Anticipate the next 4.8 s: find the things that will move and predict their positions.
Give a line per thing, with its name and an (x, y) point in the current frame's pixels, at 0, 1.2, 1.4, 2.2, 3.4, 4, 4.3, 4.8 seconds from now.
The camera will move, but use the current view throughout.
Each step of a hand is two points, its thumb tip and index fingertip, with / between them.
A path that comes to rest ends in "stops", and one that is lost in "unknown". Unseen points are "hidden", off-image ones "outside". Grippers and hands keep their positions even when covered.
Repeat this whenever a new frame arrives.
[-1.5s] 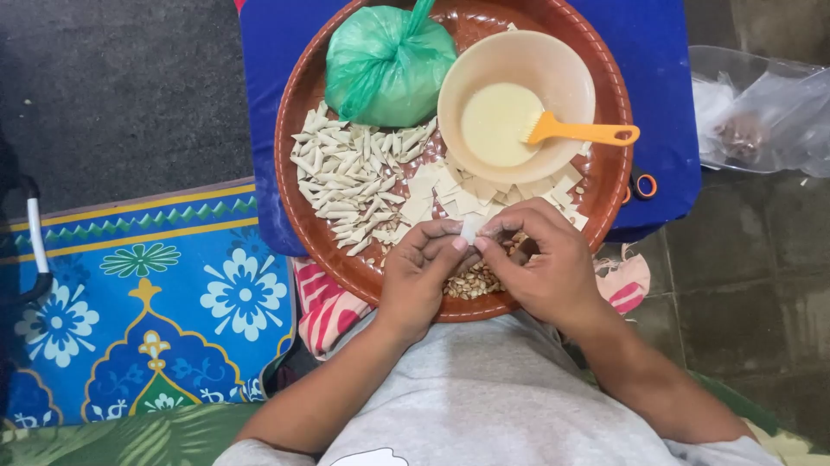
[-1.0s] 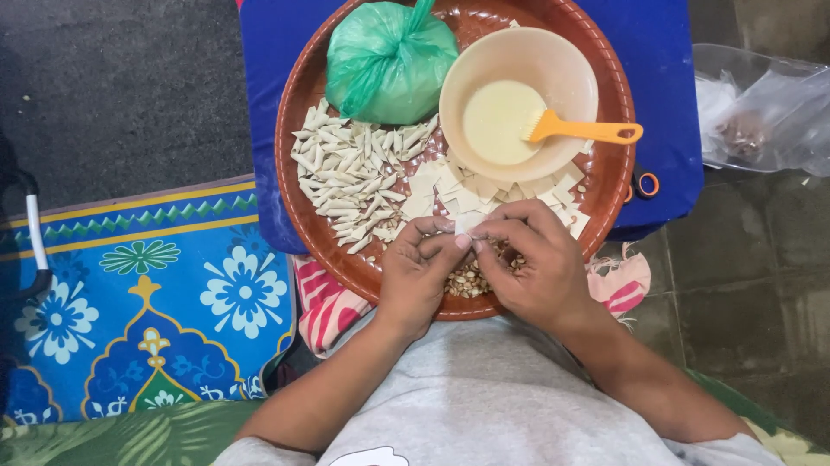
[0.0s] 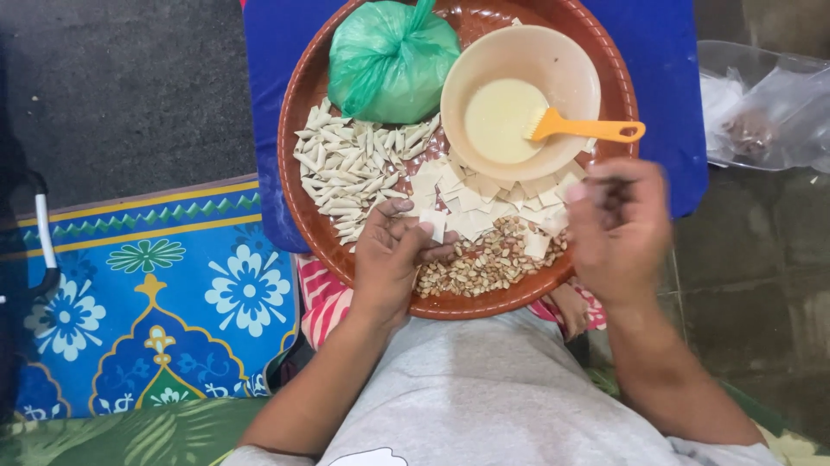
small pale dough piece: (433, 225) (483, 103) (488, 103) (490, 98) (495, 113) stops
orange pastry brush: (581, 127) (572, 129) (572, 131) (575, 142) (559, 135) (563, 148) (558, 135) (564, 137)
left hand: (428, 228)/(410, 206) (477, 105)/(467, 69) (481, 105)/(472, 70) (484, 99)/(469, 63) (487, 115)/(479, 63) (483, 109)/(470, 59) (489, 114)/(476, 61) (489, 116)/(477, 64)
right hand: (580, 191)/(595, 174) (587, 143)/(577, 119) (587, 142)/(577, 120) (595, 144)/(576, 132) (569, 142)/(562, 129) (574, 148)/(564, 140) (570, 146)/(559, 130) (577, 147)/(566, 131)

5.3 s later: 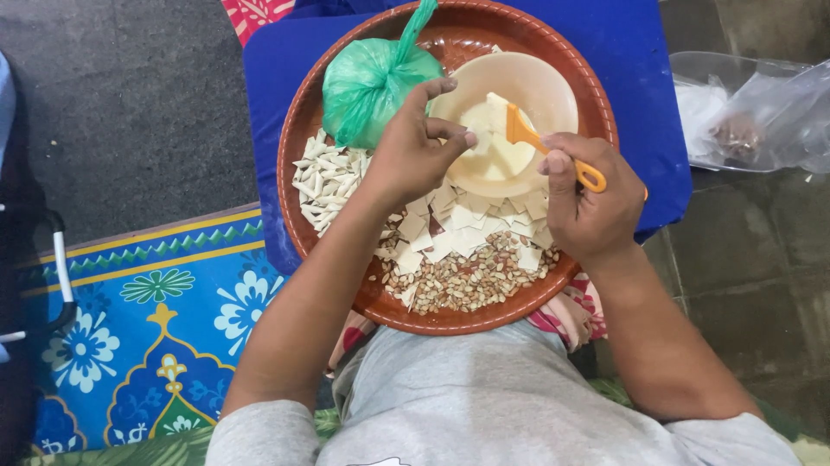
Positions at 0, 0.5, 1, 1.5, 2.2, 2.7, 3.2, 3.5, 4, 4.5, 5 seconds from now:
small pale dough piece: (479, 137) (475, 128) (470, 168) (476, 187) (482, 189) (484, 189) (488, 194) (488, 196) (484, 192) (477, 192) (473, 193)
orange pastry brush: (546, 148) (564, 146) (570, 137) stops
left hand: (471, 137)/(453, 86) (469, 131)/(449, 94) (459, 175)/(443, 153) (469, 200)/(463, 189) (468, 208)/(471, 192) (474, 213)/(470, 198) (480, 219)/(477, 200) (483, 219)/(479, 201) (473, 223)/(473, 208) (465, 214)/(467, 204) (466, 213)/(466, 204)
right hand: (558, 156)/(550, 142) (578, 146)/(570, 136) (550, 174)/(588, 145) (485, 208)/(479, 193) (490, 202)/(490, 191) (494, 206)/(491, 194) (497, 203)/(493, 197) (498, 202)/(492, 198) (495, 200)/(490, 195) (486, 205)/(486, 200) (487, 204)/(488, 193)

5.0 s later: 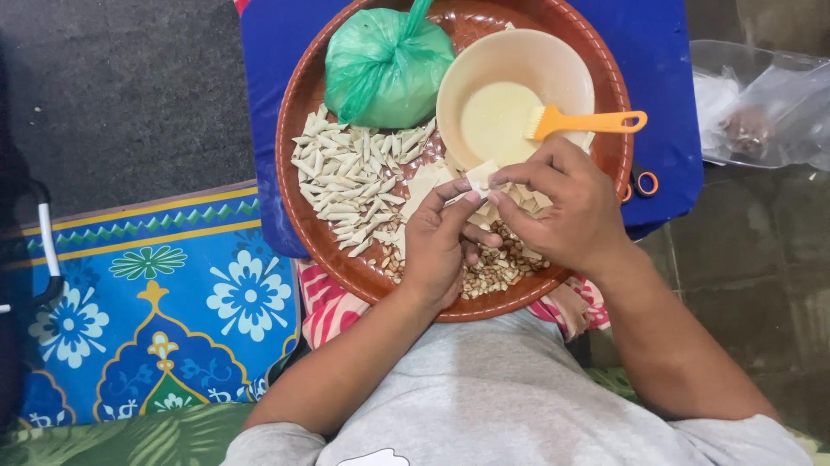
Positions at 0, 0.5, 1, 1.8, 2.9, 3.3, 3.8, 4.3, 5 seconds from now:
left hand: (472, 198)/(471, 189) (478, 202)/(476, 194) (468, 205)/(476, 195) (479, 199)/(485, 185) (486, 206)/(488, 197) (485, 203)/(483, 199) (468, 206)/(487, 194) (469, 205)/(489, 188) (470, 208)/(492, 189)

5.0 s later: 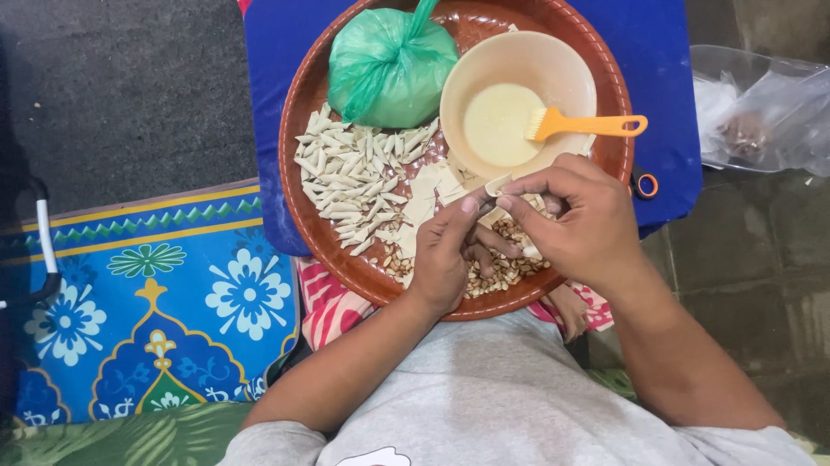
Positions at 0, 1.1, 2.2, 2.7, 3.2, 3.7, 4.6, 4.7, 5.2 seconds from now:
small pale dough piece: (497, 186) (497, 182) (501, 190) (503, 190) (503, 192) (517, 218) (506, 200) (505, 197) (466, 180)
left hand: (473, 208)/(495, 189) (468, 208)/(492, 188) (464, 206)/(494, 194) (463, 199)/(497, 194) (488, 208)/(499, 191) (514, 222)/(519, 210) (498, 201)/(500, 194) (498, 199)/(500, 195) (479, 191)/(465, 195)
right hand: (508, 196)/(511, 188) (504, 191)/(513, 182) (506, 197)/(514, 190) (513, 191)/(520, 185) (512, 196)/(517, 190) (522, 211)/(532, 197) (521, 200)/(504, 186) (522, 200)/(506, 184) (538, 193)/(528, 168)

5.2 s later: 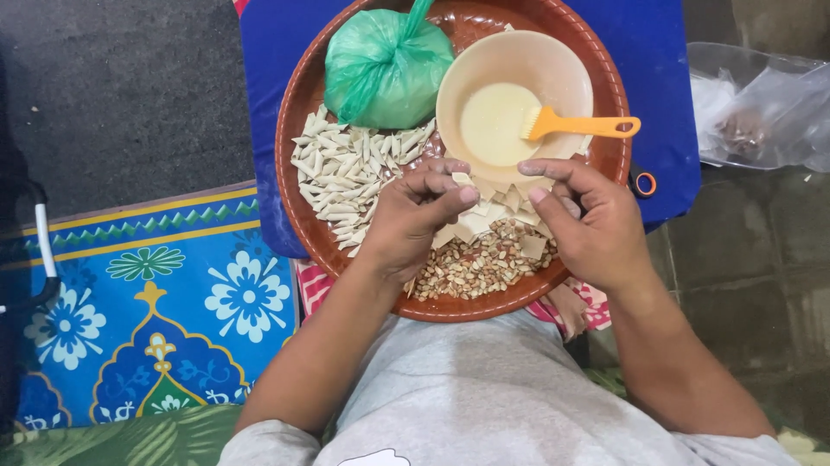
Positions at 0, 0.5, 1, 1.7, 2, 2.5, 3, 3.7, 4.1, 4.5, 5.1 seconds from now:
small pale dough piece: (463, 181) (479, 176) (506, 91) (463, 101) (466, 94) (470, 120) (472, 130) (351, 228) hidden hidden hidden
left hand: (475, 192)/(462, 196) (492, 188)/(477, 179) (517, 101)/(507, 98) (475, 110)/(462, 111) (480, 110)/(473, 103) (465, 121)/(465, 129) (464, 133)/(460, 133) (367, 241)/(360, 215) (363, 273)/(369, 249) (357, 262)/(351, 240) (439, 277)/(438, 254)
right hand: (535, 195)/(525, 169) (532, 196)/(521, 172) (571, 184)/(561, 172) (556, 186)/(544, 177) (561, 184)/(551, 175) (553, 185)/(548, 168) (555, 185)/(548, 168) (564, 188)/(559, 187) (554, 196)/(550, 197) (543, 204)/(537, 203) (494, 259)/(489, 225)

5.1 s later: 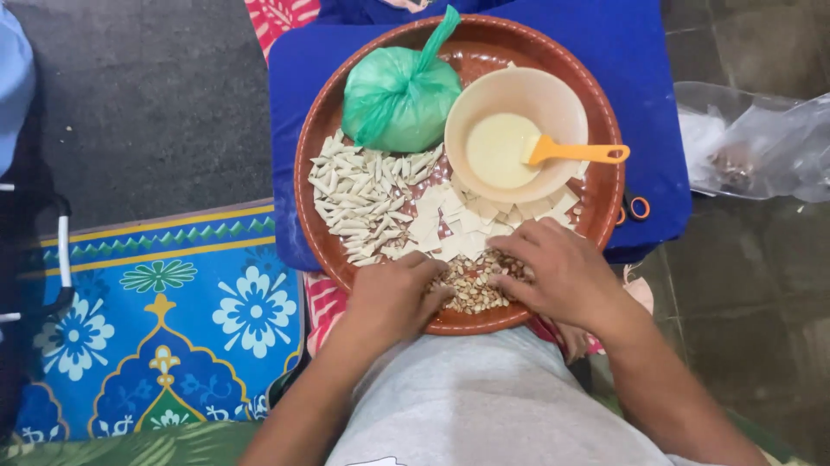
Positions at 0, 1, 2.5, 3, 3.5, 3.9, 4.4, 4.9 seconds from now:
left hand: (446, 292)/(446, 271) (469, 287)/(461, 280) (490, 304)/(477, 283) (485, 291)/(468, 286) (484, 294)/(476, 284) stops
right hand: (499, 276)/(495, 245) (506, 271)/(512, 267) (563, 221)/(566, 215) (587, 215)/(565, 200) (559, 211)/(570, 206) (559, 214)/(571, 197) (564, 217)/(568, 195) (558, 212)/(569, 196)

